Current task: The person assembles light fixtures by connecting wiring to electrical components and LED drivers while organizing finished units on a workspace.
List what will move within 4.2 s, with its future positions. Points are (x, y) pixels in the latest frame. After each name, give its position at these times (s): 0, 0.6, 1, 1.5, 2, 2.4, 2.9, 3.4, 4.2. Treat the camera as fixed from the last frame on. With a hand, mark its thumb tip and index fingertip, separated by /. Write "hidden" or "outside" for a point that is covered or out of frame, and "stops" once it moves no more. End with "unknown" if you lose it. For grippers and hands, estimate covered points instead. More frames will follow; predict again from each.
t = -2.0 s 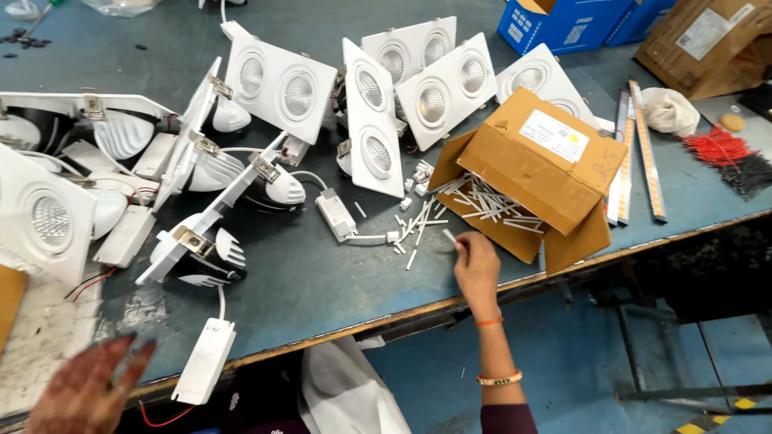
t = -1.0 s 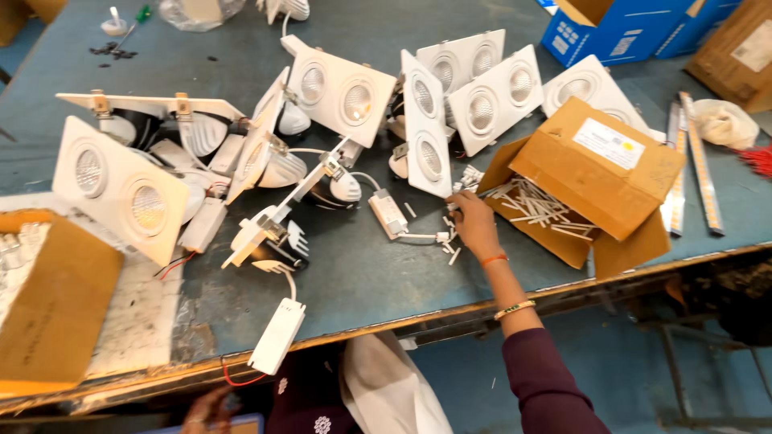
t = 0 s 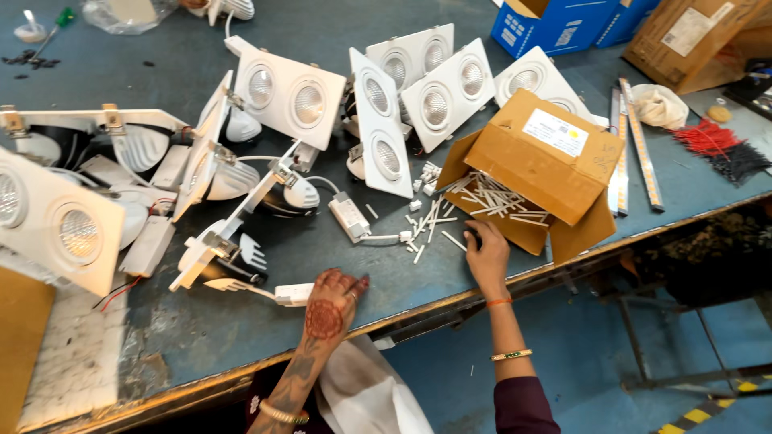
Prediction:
thin white wire sleeve: hidden (454, 225) (443, 235) (389, 255) (401, 258) (393, 269) (389, 275) stops
left hand: (359, 291)/(365, 282) (357, 283)/(370, 263) (366, 274)/(366, 270) (361, 284)/(370, 269) (369, 279)/(372, 278) (371, 281)/(373, 277) (367, 281)/(373, 278) stops
right hand: (467, 233)/(468, 221) (464, 224)/(464, 222) (452, 240)/(449, 236) (382, 264)/(381, 258) (403, 263)/(387, 264) (404, 269)/(391, 262) (399, 270)/(389, 269) (395, 274)/(387, 273) (392, 276)/(386, 274)

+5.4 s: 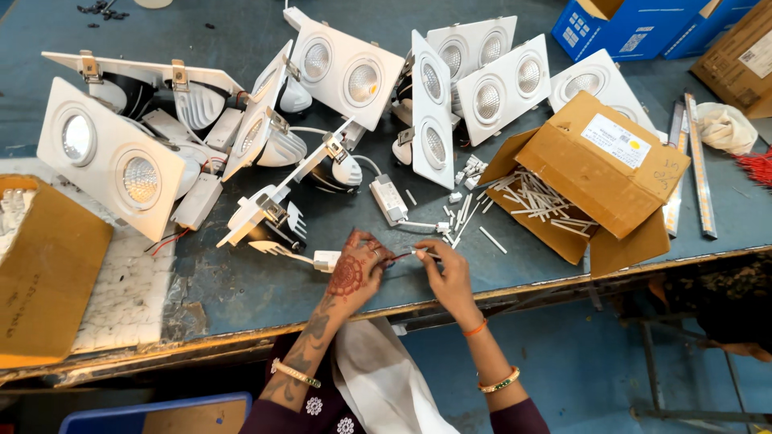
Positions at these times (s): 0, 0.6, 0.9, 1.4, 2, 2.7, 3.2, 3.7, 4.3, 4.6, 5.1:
white LED driver box: (332, 262) (350, 262) (352, 254) (358, 253) (356, 255) (356, 252) (356, 253) (355, 248) (344, 264) stops
thin white wire sleeve: (426, 253) (410, 266) (388, 261) (385, 253) (386, 260) (382, 256) (382, 256) (393, 247) (397, 254) (404, 250) (396, 259)
left hand: (386, 266)/(395, 255) (366, 277)/(372, 246) (356, 266)/(364, 241) (368, 255)/(365, 233) (364, 269)/(365, 241) (363, 268)/(364, 238) (361, 269)/(364, 238) (364, 263)/(361, 234) (391, 268)/(387, 240) (412, 251)/(416, 243) (411, 257)/(413, 248)
right hand: (419, 253)/(419, 250) (398, 268)/(401, 258) (386, 262)/(388, 258) (392, 257)/(387, 250) (383, 262)/(385, 255) (384, 259)/(380, 252) (389, 256)/(384, 252) (405, 250)/(407, 229) (424, 243)/(420, 236) (428, 249)/(425, 245) (474, 206)/(473, 197)

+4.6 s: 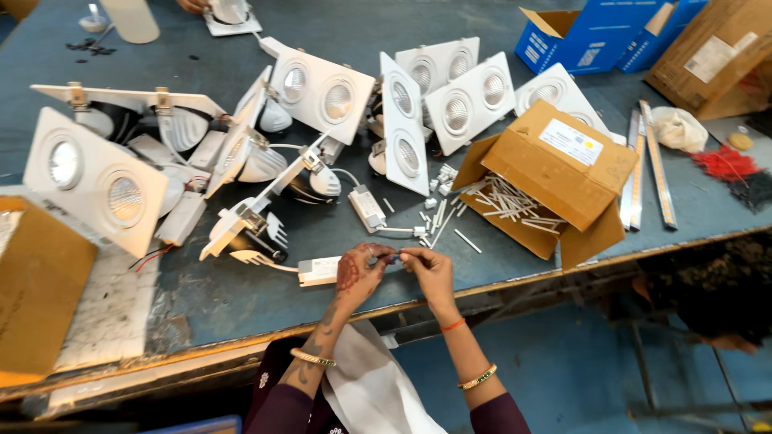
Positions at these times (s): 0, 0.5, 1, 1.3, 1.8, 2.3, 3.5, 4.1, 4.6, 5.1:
small white wire connector: (431, 204) (431, 204) (426, 219) (411, 245) (405, 246) (401, 251) (394, 249) (390, 252) (396, 255) (397, 254)
left hand: (388, 257)/(392, 250) (386, 262)/(388, 253) (384, 259)/(384, 252) (381, 253)/(381, 248) (379, 255)/(380, 249) (379, 254)/(379, 249) (377, 256)/(379, 252) (375, 250)/(375, 247) (375, 257)/(377, 251) (380, 257)/(384, 253)
right hand: (404, 255)/(401, 251) (443, 212)/(442, 204) (425, 217)/(429, 212) (415, 247)/(410, 239) (410, 243)/(405, 237) (401, 255)/(400, 243) (389, 254)/(390, 239) (396, 253)/(392, 244) stops

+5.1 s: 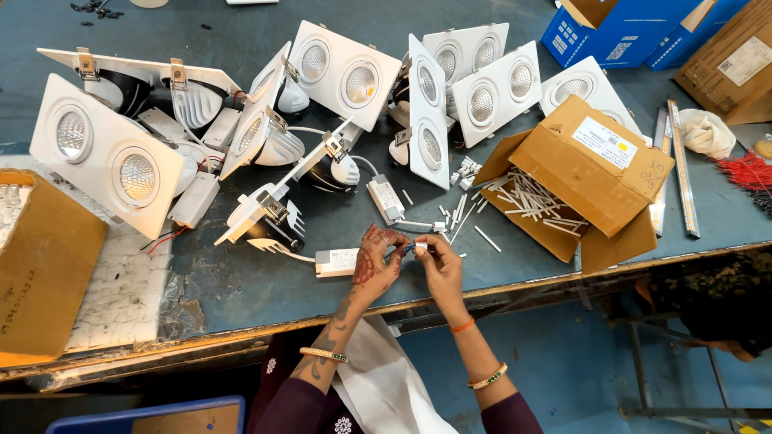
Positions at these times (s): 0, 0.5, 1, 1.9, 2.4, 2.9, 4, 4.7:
white twin spotlight fixture: (286, 188) (286, 188) (290, 184) outside outside (220, 21) (216, 26) (216, 26)
white LED driver box: (339, 262) (362, 262) (351, 264) (233, 158) hidden hidden hidden hidden
small white wire connector: (420, 247) (424, 251) (424, 251) hidden hidden (268, 32) hidden hidden
white twin spotlight fixture: (106, 156) (106, 156) (106, 156) (106, 156) (106, 156) (106, 156) (106, 156) (66, 142)
white LED driver box: (195, 199) (195, 199) (195, 199) (195, 199) (195, 199) (195, 199) (195, 199) (178, 179)
left hand: (404, 250)/(408, 245) (377, 264)/(375, 240) (289, 188)/(284, 176) outside unknown
right hand: (417, 248)/(415, 241) (461, 241)/(457, 236) (452, 243)/(449, 240) (375, 253)/(375, 238) (369, 259)/(370, 256) (378, 272)/(379, 268) (370, 252)/(370, 241) (376, 253)/(374, 246)

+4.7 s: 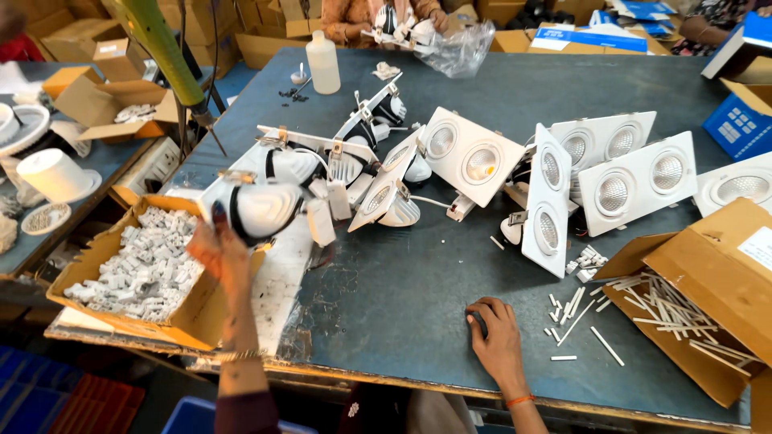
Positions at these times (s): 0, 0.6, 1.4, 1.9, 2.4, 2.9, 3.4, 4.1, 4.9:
white twin spotlight fixture: (259, 187) (284, 230) (401, 246) (404, 269) (420, 280) (414, 282) (410, 278) (414, 317) (413, 308)
white LED driver box: (320, 222) (330, 332) (425, 330) (420, 328) (420, 328) (431, 340) (432, 355) (439, 382) (437, 377)
white LED driver box: (338, 199) (405, 265) (525, 321) (509, 345) (504, 354) (510, 359) stops
left hand: (222, 215)/(222, 226) (179, 285)/(189, 275) (339, 258)/(341, 258) (328, 282)/(335, 271) (376, 291)/(370, 267) (384, 288)/(383, 275) (381, 288)/(382, 274) (392, 357)/(398, 339) (392, 344)/(393, 340)
right hand: (471, 318)/(470, 310) (433, 329)/(475, 276) (502, 323)/(531, 293) (508, 321)/(514, 305) (484, 331)/(498, 319) (447, 346)/(437, 331) (457, 359)/(439, 351) (428, 385)/(448, 357) (448, 372)/(447, 351)

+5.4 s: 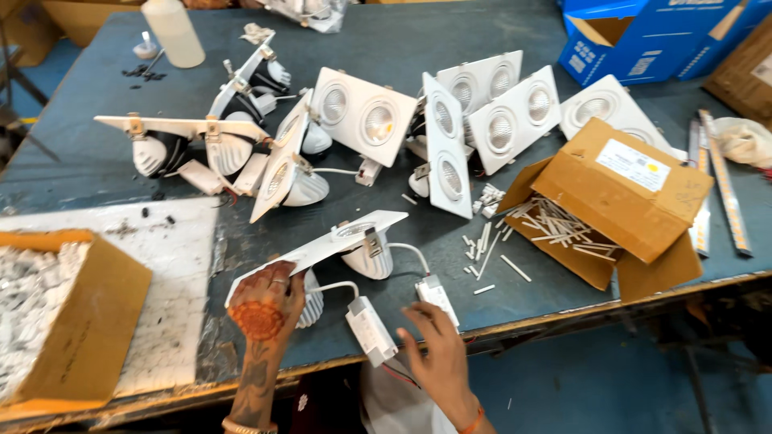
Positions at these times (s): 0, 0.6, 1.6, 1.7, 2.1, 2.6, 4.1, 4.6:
white LED driver box: (372, 330) (372, 330) (361, 323) (355, 323) (353, 316) (353, 312) (337, 302) (334, 301)
white LED driver box: (437, 301) (433, 291) (437, 285) stops
thin white wire sleeve: hidden hidden hidden hidden hidden (535, 233) (418, 314) (425, 311)
left hand: (298, 273)/(290, 267) (359, 331)/(361, 305) (418, 352)/(420, 342) (413, 349)/(416, 343) (415, 336)/(414, 328) (398, 332)/(401, 322) stops
right hand: (402, 331)/(407, 308) (427, 313)/(429, 293) (498, 287)/(499, 278) (519, 270)/(520, 262) (554, 242)/(551, 231) (543, 252)/(539, 234) (405, 320)/(406, 315) (404, 318)/(408, 319)

